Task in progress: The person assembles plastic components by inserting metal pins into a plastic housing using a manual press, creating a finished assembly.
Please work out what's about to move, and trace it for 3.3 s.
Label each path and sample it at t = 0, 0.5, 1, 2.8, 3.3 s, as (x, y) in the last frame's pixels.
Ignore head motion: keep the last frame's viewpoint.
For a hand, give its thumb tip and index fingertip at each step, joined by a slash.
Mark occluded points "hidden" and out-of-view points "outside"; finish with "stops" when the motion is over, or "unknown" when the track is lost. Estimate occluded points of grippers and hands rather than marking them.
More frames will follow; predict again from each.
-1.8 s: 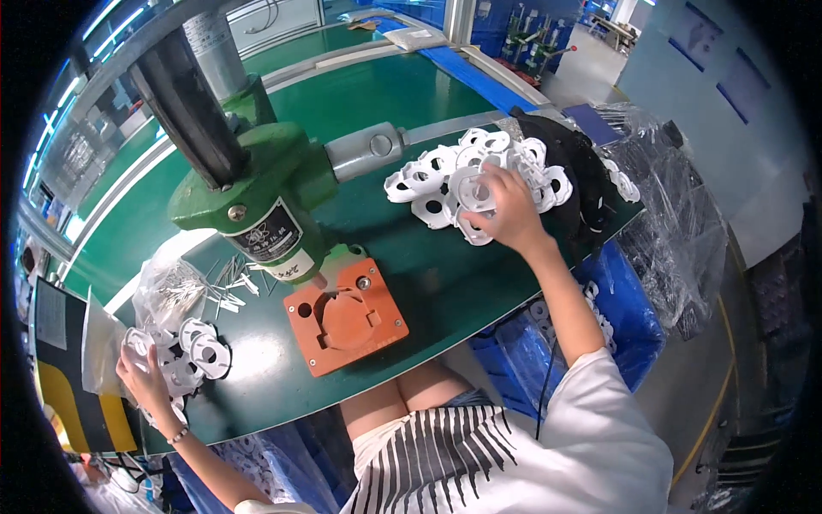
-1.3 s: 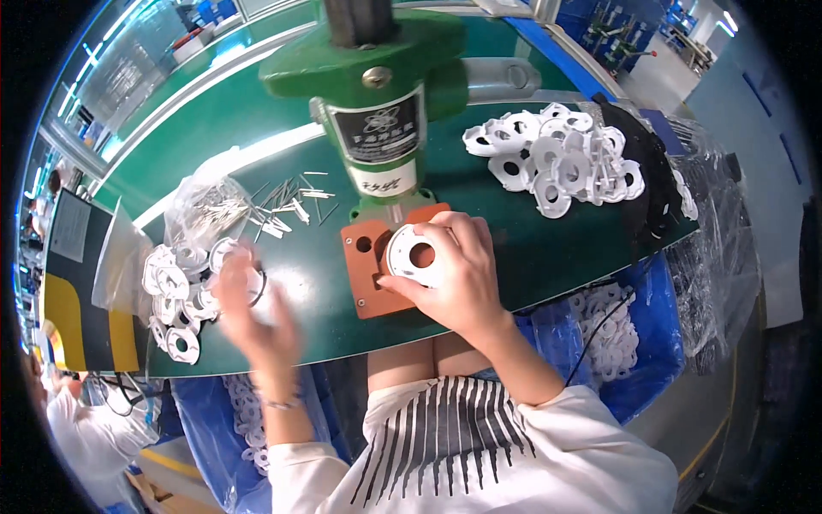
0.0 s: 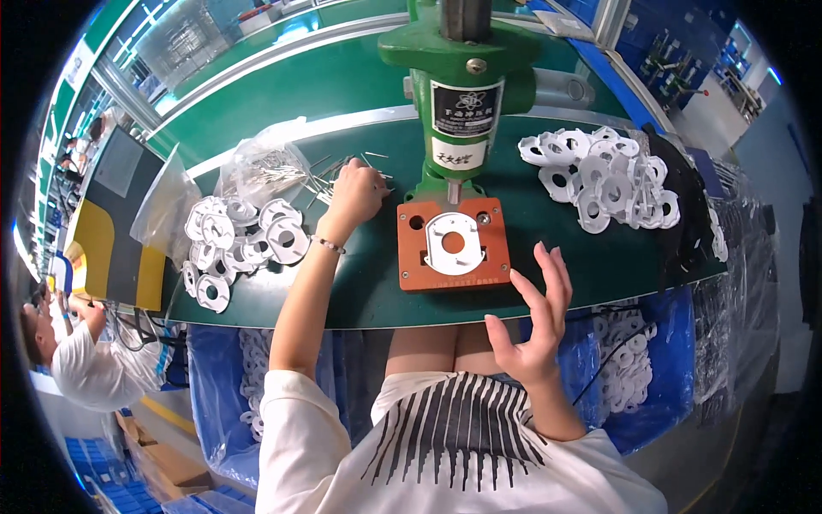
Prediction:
metal press lever: (563, 90) (563, 90) (563, 90) hidden (561, 224)
thin metal pin: (383, 189) (422, 200) (450, 207) hidden hidden
left hand: (383, 194)/(378, 185) (411, 199)/(414, 187) (443, 209)/(442, 201) (474, 180)/(491, 171) (444, 189)/(457, 181)
right hand: (484, 316)/(509, 272) (446, 301)/(458, 243) (447, 304)/(458, 244) unknown

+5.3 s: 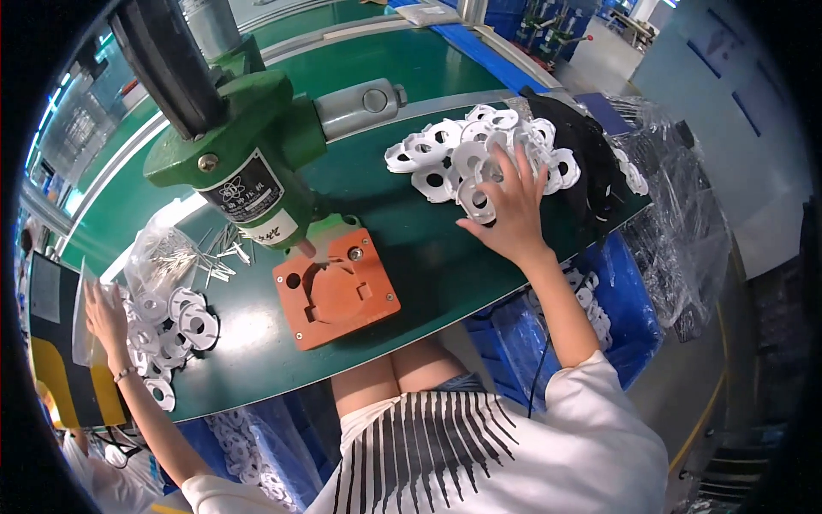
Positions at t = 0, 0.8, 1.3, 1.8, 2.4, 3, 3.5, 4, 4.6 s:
white plastic ring housing: (480, 199) (407, 221) (346, 255) (342, 266) (338, 277) (334, 288) stops
thin metal pin: hidden hidden hidden hidden hidden hidden hidden (232, 246) (279, 241)
left hand: (111, 286)/(95, 277) (321, 298)/(307, 273) (339, 264)/(321, 244) (391, 287)/(351, 258) (367, 319)/(332, 274) (298, 298)/(275, 267) (259, 246)/(249, 245) (240, 233)/(235, 231) (265, 245)/(264, 238)
right hand: (468, 220)/(481, 191) (394, 251)/(422, 207) (389, 245)/(357, 231) (371, 256)/(350, 229) (359, 253)/(342, 238) (371, 250)/(356, 235) (417, 252)/(402, 240) (566, 461)/outside (397, 445)/(381, 422)

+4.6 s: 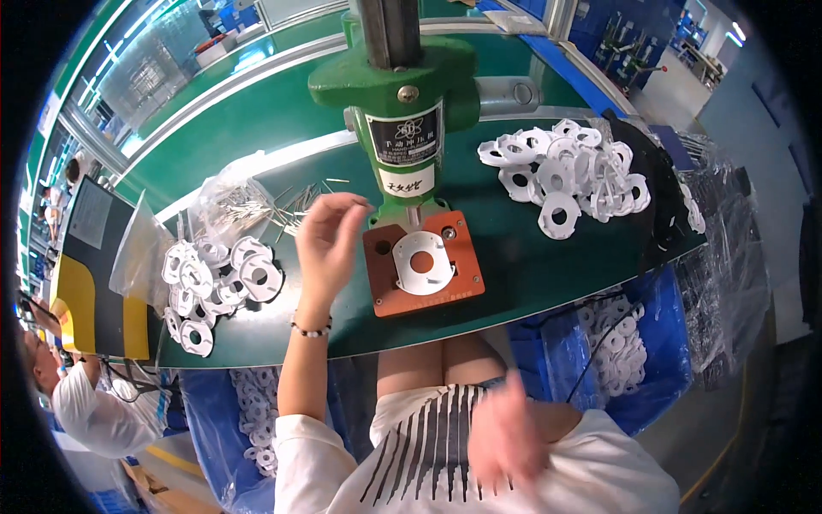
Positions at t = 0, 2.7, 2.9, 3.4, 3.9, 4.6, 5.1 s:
white plastic ring housing: (423, 262) (423, 262) (423, 262) (423, 262) (412, 248) hidden hidden
white plastic ring housing: (559, 216) (559, 216) (559, 216) (555, 213) (552, 211) (548, 232) (453, 288)
metal press lever: (507, 95) (520, 222) (608, 163) (520, 99) (498, 90) stops
thin metal pin: (370, 207) (415, 232) (415, 232) hidden hidden hidden hidden
left hand: (355, 208)/(355, 201) (389, 219)/(404, 212) (394, 217)/(409, 210) (395, 227)/(409, 217) (401, 233)/(396, 211) (220, 237)/(206, 220) (433, 268)/(421, 260)
right hand: (450, 425)/(447, 397) (521, 368)/(543, 369) (702, 385)/(722, 355) (464, 101)/(447, 121) (542, 226)/(568, 195) (589, 226)/(551, 223) (471, 258)/(460, 236)

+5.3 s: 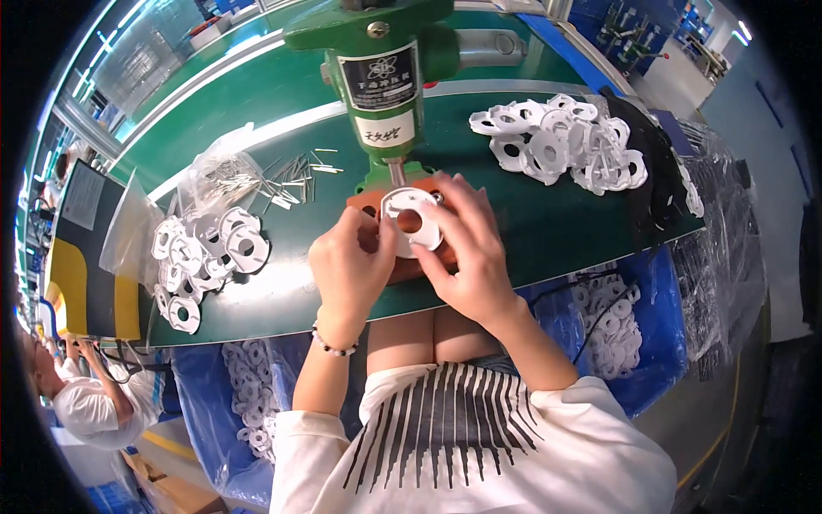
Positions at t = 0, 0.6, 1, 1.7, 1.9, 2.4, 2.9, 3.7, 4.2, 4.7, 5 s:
metal press lever: (489, 49) (489, 49) (489, 49) (489, 49) (489, 49) (489, 49) (489, 49) (489, 49) (489, 49) (523, 69) (476, 12)
thin metal pin: hidden hidden hidden (386, 212) (388, 205) (396, 193) (395, 194) (399, 198) (403, 199) hidden hidden
left hand: (389, 220)/(373, 233) (300, 196)/(290, 196) (312, 192)/(304, 193) (370, 222)/(383, 204) (381, 212)/(386, 199) (388, 192)/(386, 183) (387, 193)/(383, 183) (392, 194)/(385, 194) (402, 203)/(398, 188) (378, 212)/(393, 183) (377, 213)/(396, 181)
right hand: (424, 244)/(429, 202) (412, 283)/(416, 233) (468, 305)/(476, 270) (424, 269)/(419, 249) (420, 267)/(418, 249) (417, 266)/(415, 249) unknown

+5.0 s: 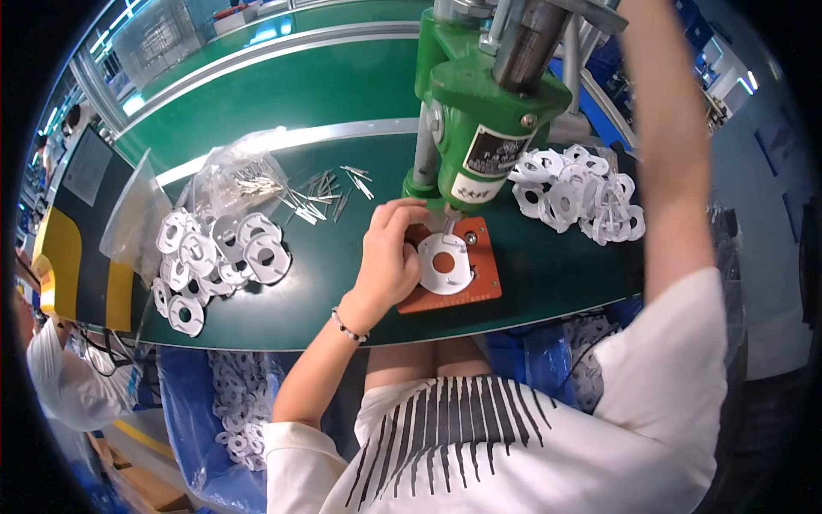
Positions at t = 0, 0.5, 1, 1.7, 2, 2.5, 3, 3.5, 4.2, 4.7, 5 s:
white plastic ring housing: (444, 263) (444, 263) (444, 263) (401, 234) (194, 166) hidden hidden hidden hidden hidden hidden
white plastic ring housing: hidden hidden hidden hidden hidden hidden hidden hidden (480, 277) (458, 252) (464, 257)
metal press lever: (572, 64) (604, 247) (696, 85) (545, 116) stops
left hand: (448, 242)/(478, 218) (437, 232)/(468, 211) (443, 243)/(466, 221) (397, 224)/(390, 200) (202, 153)/(188, 143) (570, 307)/(588, 284) (535, 201)/(550, 183) (562, 184)/(557, 165) (484, 261)/(476, 235) (450, 231)/(440, 222) (453, 234)/(438, 210)

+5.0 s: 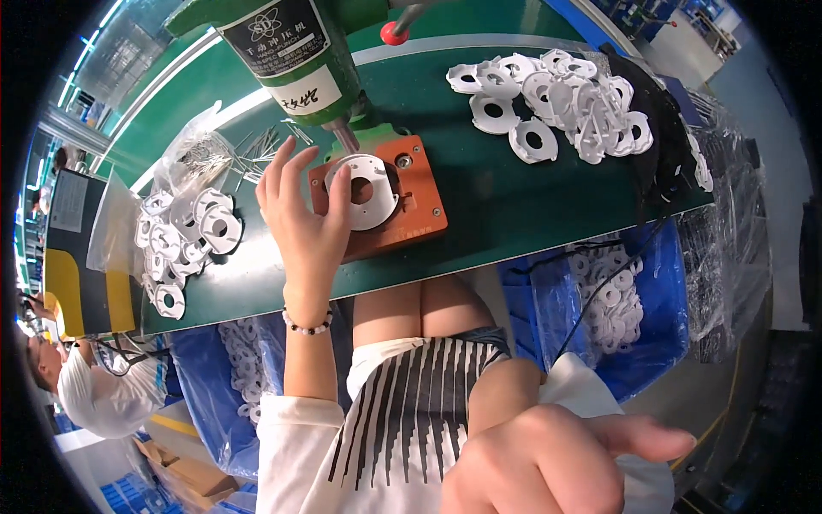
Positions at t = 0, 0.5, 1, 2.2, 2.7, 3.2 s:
thin metal pin: hidden hidden hidden (299, 143) (360, 152) (365, 159)
left hand: (339, 171)/(315, 153) (377, 210)/(362, 170) (369, 217)/(346, 161) (293, 152)/(294, 139) (354, 153)/(349, 148) (356, 158)/(350, 153)
right hand: (708, 418)/outside (698, 412)/(601, 513) (509, 210)/(501, 263) (489, 226)/(499, 197) (484, 225)/(495, 197) (483, 227)/(494, 197)

